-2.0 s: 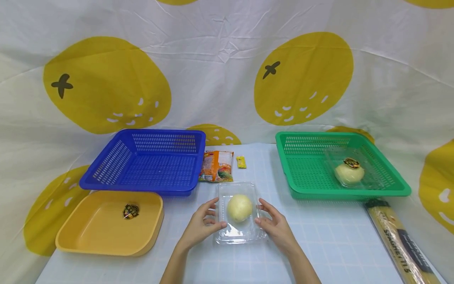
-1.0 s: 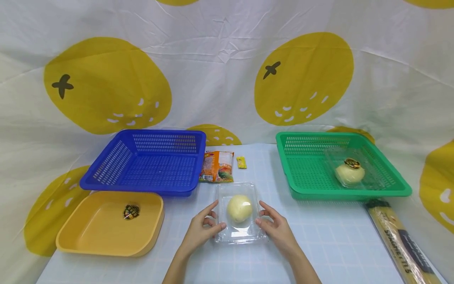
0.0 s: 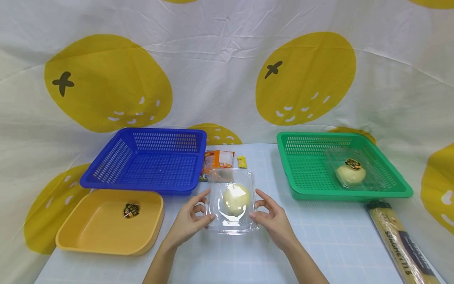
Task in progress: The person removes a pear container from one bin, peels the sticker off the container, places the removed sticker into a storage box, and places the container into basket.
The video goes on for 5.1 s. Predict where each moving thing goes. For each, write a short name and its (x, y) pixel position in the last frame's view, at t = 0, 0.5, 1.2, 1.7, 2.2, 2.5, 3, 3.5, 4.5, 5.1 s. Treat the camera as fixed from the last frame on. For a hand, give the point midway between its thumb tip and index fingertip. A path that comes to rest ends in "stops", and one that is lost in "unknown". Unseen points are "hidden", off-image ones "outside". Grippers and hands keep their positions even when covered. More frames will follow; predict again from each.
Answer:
clear plastic container with a pear: (231, 201) (221, 188) (198, 163) (182, 153) (170, 157) (162, 159) (149, 162) (141, 163) stops
left hand: (211, 205) (198, 193) (173, 167) (157, 157) (144, 159) (135, 162) (120, 163) (115, 166) (114, 162) (110, 160)
right hand: (253, 205) (242, 191) (217, 163) (199, 155) (184, 158) (174, 162) (160, 165) (154, 165) unknown

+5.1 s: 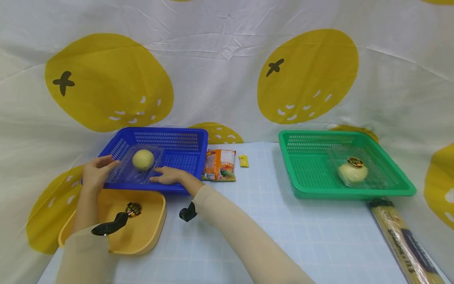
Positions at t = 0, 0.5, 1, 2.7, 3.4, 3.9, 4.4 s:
clear plastic container with a pear: (355, 168) (355, 168) (355, 168) (355, 168) (355, 168) (353, 167) (338, 167)
black and gold sticker: (355, 163) (355, 163) (355, 163) (355, 163) (355, 163) (355, 162) (340, 161)
left hand: (111, 160) (112, 158) (111, 158) (202, 154) (254, 159) (283, 160) (306, 160)
right hand: (147, 175) (144, 175) (145, 166) (311, 161) (374, 157) (376, 159) (364, 163)

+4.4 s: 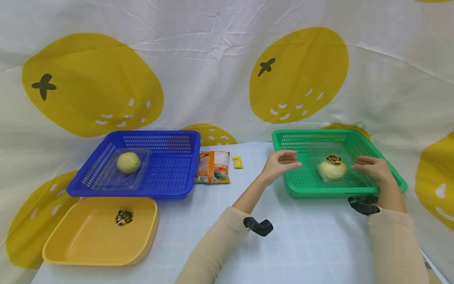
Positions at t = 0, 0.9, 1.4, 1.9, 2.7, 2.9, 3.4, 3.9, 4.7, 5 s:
clear plastic container with a pear: (332, 166) (324, 165) (324, 165) (327, 157) (330, 154) (329, 154) (321, 160) (313, 170) (290, 184) (281, 187)
black and gold sticker: (333, 159) (325, 159) (324, 159) (330, 151) (331, 146) (329, 146) (321, 151) (313, 162) (288, 177) (279, 181)
left hand: (300, 160) (319, 168) (321, 170) (318, 162) (316, 158) (314, 159) (301, 165) (292, 179) (267, 195) (259, 198)

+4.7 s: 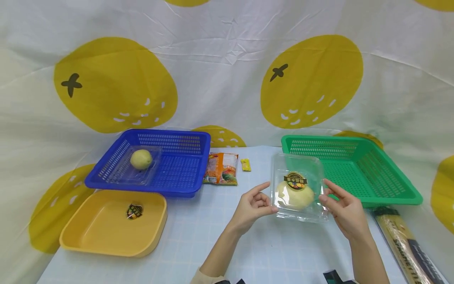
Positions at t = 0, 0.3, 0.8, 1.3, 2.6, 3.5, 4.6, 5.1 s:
clear plastic container with a pear: (297, 188) (288, 190) (275, 195) (262, 200) (238, 210) stops
black and gold sticker: (295, 181) (286, 184) (272, 187) (259, 194) (236, 203) stops
left hand: (274, 197) (265, 200) (252, 206) (239, 213) (217, 221) (226, 203) (237, 201) (239, 203)
right hand: (323, 189) (314, 192) (298, 195) (284, 202) (258, 210) stops

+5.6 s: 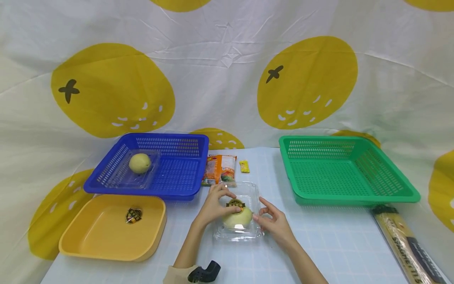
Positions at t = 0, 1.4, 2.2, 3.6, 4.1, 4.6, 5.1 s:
left hand: (238, 206) (232, 202) (232, 204) (229, 204) stops

